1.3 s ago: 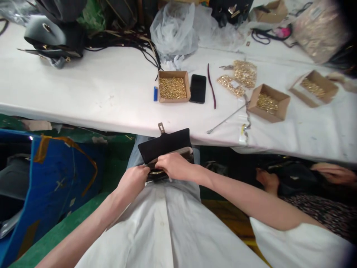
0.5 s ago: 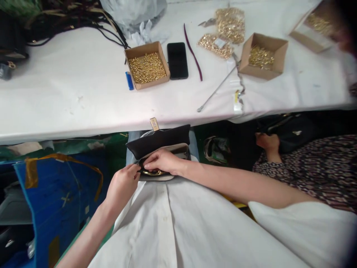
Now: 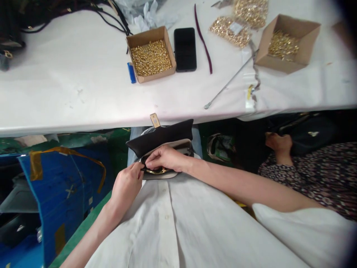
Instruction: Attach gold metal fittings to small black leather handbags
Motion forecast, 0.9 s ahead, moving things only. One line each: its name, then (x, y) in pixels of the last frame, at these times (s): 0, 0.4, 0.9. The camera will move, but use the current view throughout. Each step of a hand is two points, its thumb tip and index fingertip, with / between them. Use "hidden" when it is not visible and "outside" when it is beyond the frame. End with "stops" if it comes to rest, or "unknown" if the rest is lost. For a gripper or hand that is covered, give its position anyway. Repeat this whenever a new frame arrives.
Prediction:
left hand: (139, 171)/(143, 170) (139, 172)/(137, 157) (141, 173)/(138, 156)

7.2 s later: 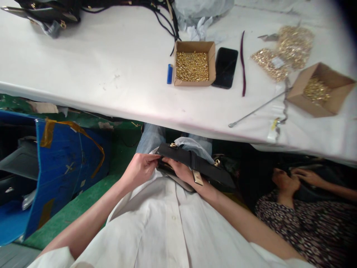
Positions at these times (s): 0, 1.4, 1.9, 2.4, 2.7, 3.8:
small black leather handbag with gold clasp: (189, 170) (189, 166) (189, 165) (176, 156) (188, 167) (183, 165)
left hand: (155, 163)/(166, 158) (157, 164)/(159, 169) (161, 171)/(165, 166) (158, 168)/(163, 168) (155, 164)/(161, 161) (158, 164)/(161, 161)
right hand: (163, 159)/(161, 158) (165, 162)/(159, 155) (165, 165)/(156, 160) (159, 166)/(152, 158) (164, 160)/(159, 153) (166, 158)/(161, 154)

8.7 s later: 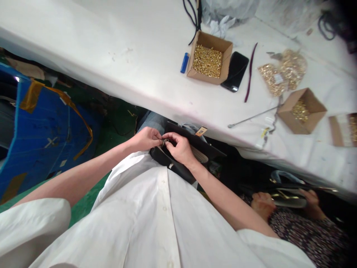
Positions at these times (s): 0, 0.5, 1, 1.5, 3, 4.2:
left hand: (163, 143)/(161, 143) (162, 143)/(160, 143) (162, 145)/(160, 145) (158, 143)/(160, 145) (159, 145)/(161, 147) (160, 145)/(169, 142)
right hand: (167, 142)/(163, 138) (165, 144)/(162, 139) (165, 144)/(162, 140) (165, 144)/(162, 140) (163, 145)/(163, 140) (166, 149)/(171, 140)

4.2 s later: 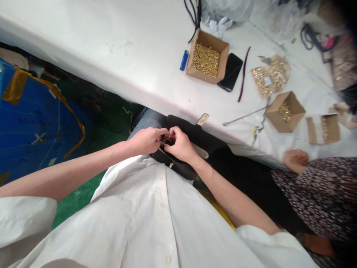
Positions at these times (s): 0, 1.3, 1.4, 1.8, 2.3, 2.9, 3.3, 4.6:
left hand: (159, 141)/(168, 139) (157, 140)/(163, 142) (157, 140)/(163, 142) (156, 141)/(162, 142) (154, 142)/(160, 143) (156, 142)/(160, 144) (156, 142)/(162, 142) (157, 140)/(161, 139)
right hand: (165, 145)/(170, 137) (165, 143)/(165, 150) (164, 143)/(164, 150) (162, 142)/(163, 149) stops

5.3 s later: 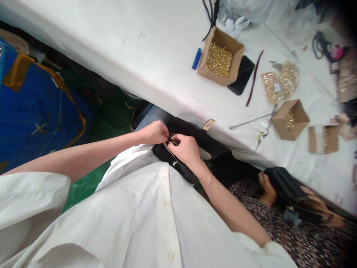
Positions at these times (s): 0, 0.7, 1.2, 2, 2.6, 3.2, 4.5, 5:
small black leather handbag with gold clasp: (185, 153) (186, 153) (186, 153) (186, 154) (186, 154) (187, 153) (185, 153) (188, 146)
right hand: (171, 143)/(170, 140) (170, 143)/(167, 141) (170, 143)/(166, 142) (171, 143)/(169, 145) (171, 143)/(170, 146) (170, 142)/(172, 147) (181, 146)/(180, 142) (281, 108)/(272, 108)

